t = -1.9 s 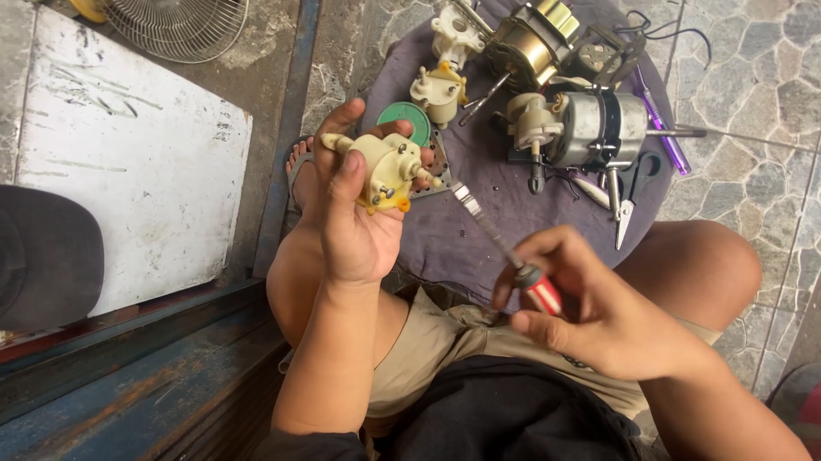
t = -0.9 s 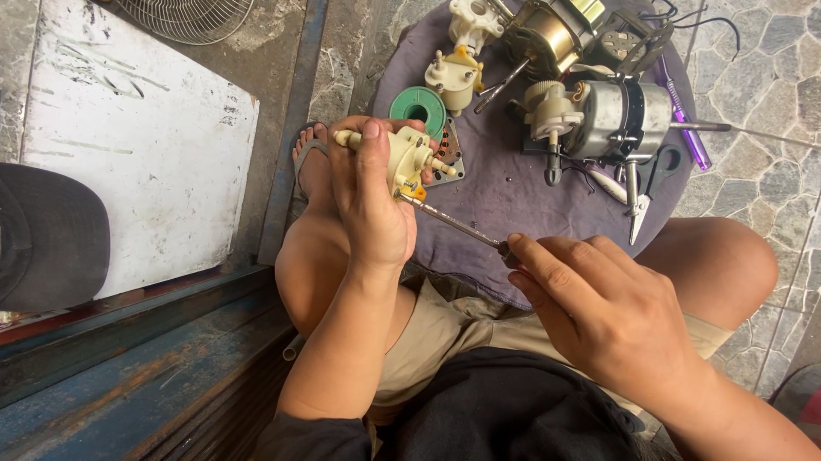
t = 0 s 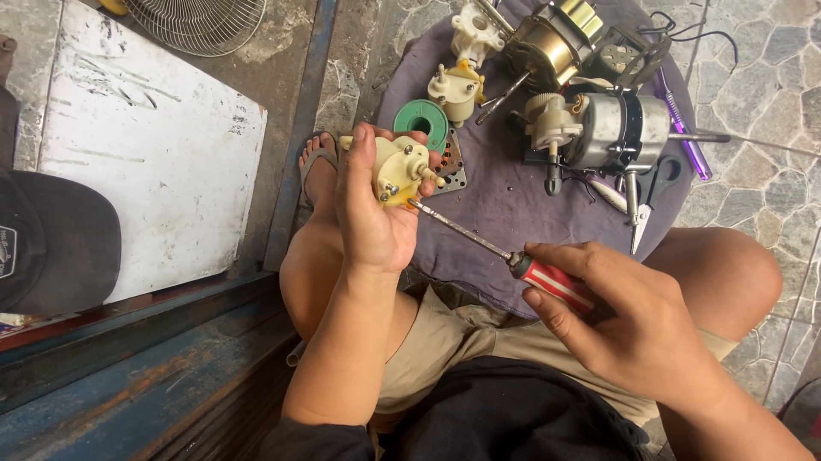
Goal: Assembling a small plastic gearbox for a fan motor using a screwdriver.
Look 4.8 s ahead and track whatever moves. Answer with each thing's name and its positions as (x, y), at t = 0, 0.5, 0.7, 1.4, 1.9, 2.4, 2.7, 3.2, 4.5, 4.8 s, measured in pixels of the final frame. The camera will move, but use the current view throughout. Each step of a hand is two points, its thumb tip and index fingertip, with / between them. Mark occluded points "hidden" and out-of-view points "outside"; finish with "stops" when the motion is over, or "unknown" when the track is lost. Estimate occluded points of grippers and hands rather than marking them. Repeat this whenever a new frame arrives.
cream and yellow plastic gearbox: (398, 169) (397, 169) (399, 170) (404, 170) (405, 167) (397, 174) (407, 170) (405, 179) (414, 179) (415, 178)
left hand: (360, 136)/(387, 138) (360, 138)/(378, 138) (367, 140)/(383, 140) (374, 141)/(387, 139) (391, 148)/(386, 143) (386, 152)/(372, 144) (399, 149)/(387, 141) (478, 145)/(466, 133) (408, 165)/(391, 153) (412, 163)/(396, 150)
right hand: (536, 301)/(532, 254) (535, 295)/(530, 250) (534, 291)/(536, 248) (541, 288)/(541, 245) (540, 282)/(547, 250) (529, 289)/(548, 272) (510, 319)/(540, 270) (571, 309)/(603, 277) (520, 288)/(548, 263) (511, 303)/(521, 243)

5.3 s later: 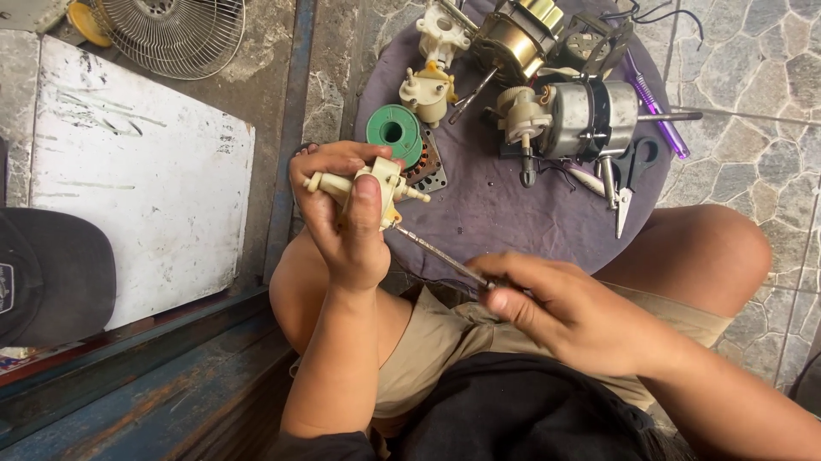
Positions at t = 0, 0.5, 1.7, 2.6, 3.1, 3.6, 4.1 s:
red-handled screwdriver: (486, 283) (484, 285) (500, 297) (501, 283) (519, 211) (480, 240) (478, 239)
cream and yellow plastic gearbox: (381, 191) (386, 194) (403, 198) (399, 192) (369, 173) (353, 183) (359, 188)
left hand: (368, 182)/(352, 165) (378, 188)/(363, 166) (403, 197)/(383, 172) (384, 185)/(374, 165) (325, 161)/(362, 133) (306, 156)/(335, 151) (315, 163)/(339, 157)
right hand: (493, 299)/(467, 277) (501, 289)/(485, 315) (500, 296)/(471, 306) (493, 291)/(477, 282) (538, 196)/(484, 172) (495, 271)/(480, 223) (493, 267)/(476, 223)

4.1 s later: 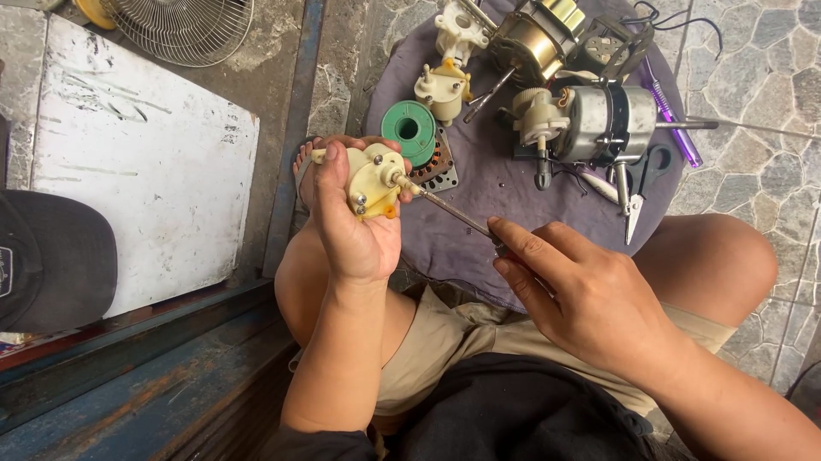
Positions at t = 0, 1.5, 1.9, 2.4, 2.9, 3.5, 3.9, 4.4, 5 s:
red-handled screwdriver: (493, 237) (483, 261) (482, 260) (484, 258) (477, 251) (520, 229) (508, 227) (505, 234) (564, 258)
cream and yellow plastic gearbox: (375, 181) (392, 176) (393, 174) (393, 175) (393, 174) (391, 177) (394, 179) (400, 185) (386, 194)
left hand: (331, 152)/(355, 147) (356, 149)/(371, 146) (357, 148)/(370, 142) (358, 154)/(369, 143) (362, 155)/(372, 152) (357, 151)/(376, 148) (360, 151)/(379, 146) (378, 168)/(376, 157) (346, 181)/(387, 164)
right hand: (507, 266)/(492, 220) (494, 292)/(480, 242) (497, 289)/(484, 240) (501, 283)/(487, 236) (507, 280)/(488, 233) (536, 265)/(519, 209) (526, 258)/(511, 208) (521, 266)/(512, 214) (564, 298)/(542, 252)

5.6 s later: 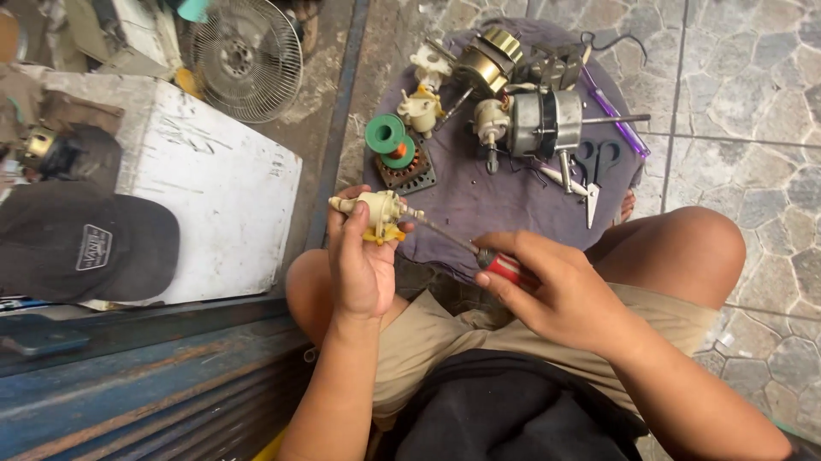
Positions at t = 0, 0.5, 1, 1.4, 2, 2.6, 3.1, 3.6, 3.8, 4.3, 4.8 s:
red-handled screwdriver: (480, 255) (464, 257) (454, 244) (455, 256) (496, 216) (509, 219) (474, 226) (471, 213) (462, 212) (471, 210) (471, 210)
cream and yellow plastic gearbox: (380, 214) (381, 207) (373, 203) (372, 206) (420, 196) (454, 173) (452, 175) (452, 175) (452, 175) (447, 175) (449, 163)
left hand: (360, 203)/(363, 187) (350, 185)/(364, 179) (350, 181)/(353, 175) (353, 182)/(355, 177) (421, 187)/(407, 167) (462, 191)/(442, 159) (427, 245)/(421, 224) (451, 254)/(450, 237) (448, 243)/(449, 225) (457, 190)/(437, 148) (445, 159)/(446, 131)
right hand: (486, 279)/(478, 244) (465, 271)/(454, 238) (454, 254)/(441, 222) (445, 262)/(438, 240) (489, 232)/(486, 200) (508, 236)/(506, 201) (494, 256)/(485, 216) (497, 219)/(480, 204) (490, 219)/(472, 203) (480, 218)/(466, 197) (485, 205)/(472, 187)

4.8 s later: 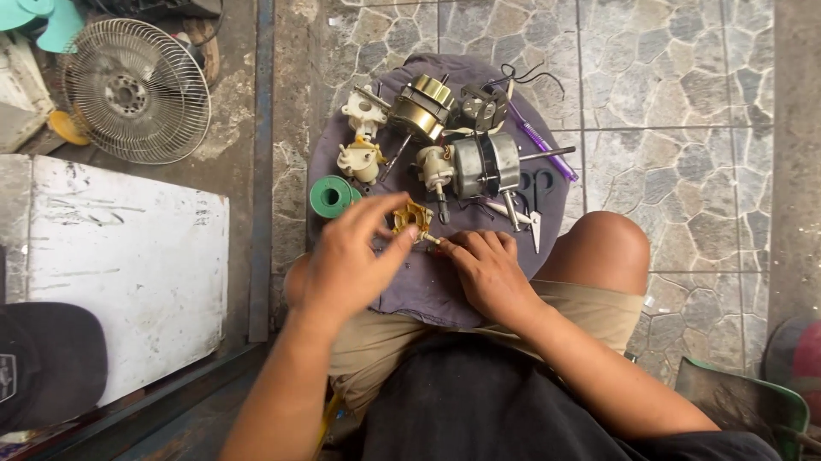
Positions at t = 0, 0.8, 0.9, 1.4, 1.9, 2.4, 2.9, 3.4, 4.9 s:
red-handled screwdriver: (434, 250) (434, 250) (434, 250) (434, 250) (434, 250) (434, 250) (430, 252) (447, 259) (398, 233)
cream and yellow plastic gearbox: (412, 222) (400, 207) stops
cream and yellow plastic gearbox: (361, 160) (369, 156) (370, 156) (383, 186) (352, 261) (344, 277) (349, 273) (348, 272) (380, 280)
left hand: (412, 228)/(408, 198) (379, 172)/(356, 147) (383, 177)/(359, 144) (390, 216)/(367, 158) (366, 283)/(329, 246) (335, 310)/(308, 259) (315, 279)/(344, 239) (316, 278)/(338, 240) (355, 264)/(371, 256)
right hand: (453, 257)/(438, 240) (468, 257)/(449, 240) (468, 258)/(448, 240) (465, 266)/(448, 252) (451, 264)/(434, 245) (444, 261)/(430, 243) (445, 257)/(428, 242) (465, 283)/(446, 261) (406, 250)/(399, 220)

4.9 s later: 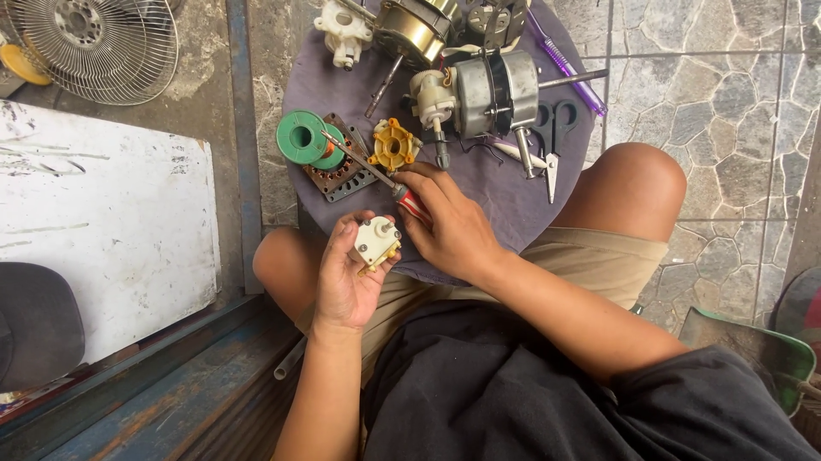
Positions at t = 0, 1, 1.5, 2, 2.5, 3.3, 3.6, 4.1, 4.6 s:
red-handled screwdriver: (396, 190) (407, 200) (442, 255) (438, 251) (438, 244) (440, 247) (428, 238) (426, 238) (458, 228)
cream and yellow plastic gearbox: (377, 242) (385, 230) (320, 231) (320, 244) (318, 242) (328, 238) (320, 244) (319, 246) (308, 223)
left hand: (347, 225)/(366, 215) (364, 212)/(374, 163) (264, 200)/(303, 195) (291, 213)/(301, 205) (306, 216)/(306, 211) (325, 218)/(315, 222) (304, 219)/(300, 215) (312, 224)/(303, 227) (279, 214)/(286, 185)
right hand: (406, 209)/(397, 174) (417, 226)/(400, 185) (451, 283)/(433, 249) (448, 277)/(426, 242) (449, 255)/(424, 229) (462, 282)/(438, 241) (448, 266)/(426, 215) (471, 264)/(419, 222) (467, 254)/(430, 225)

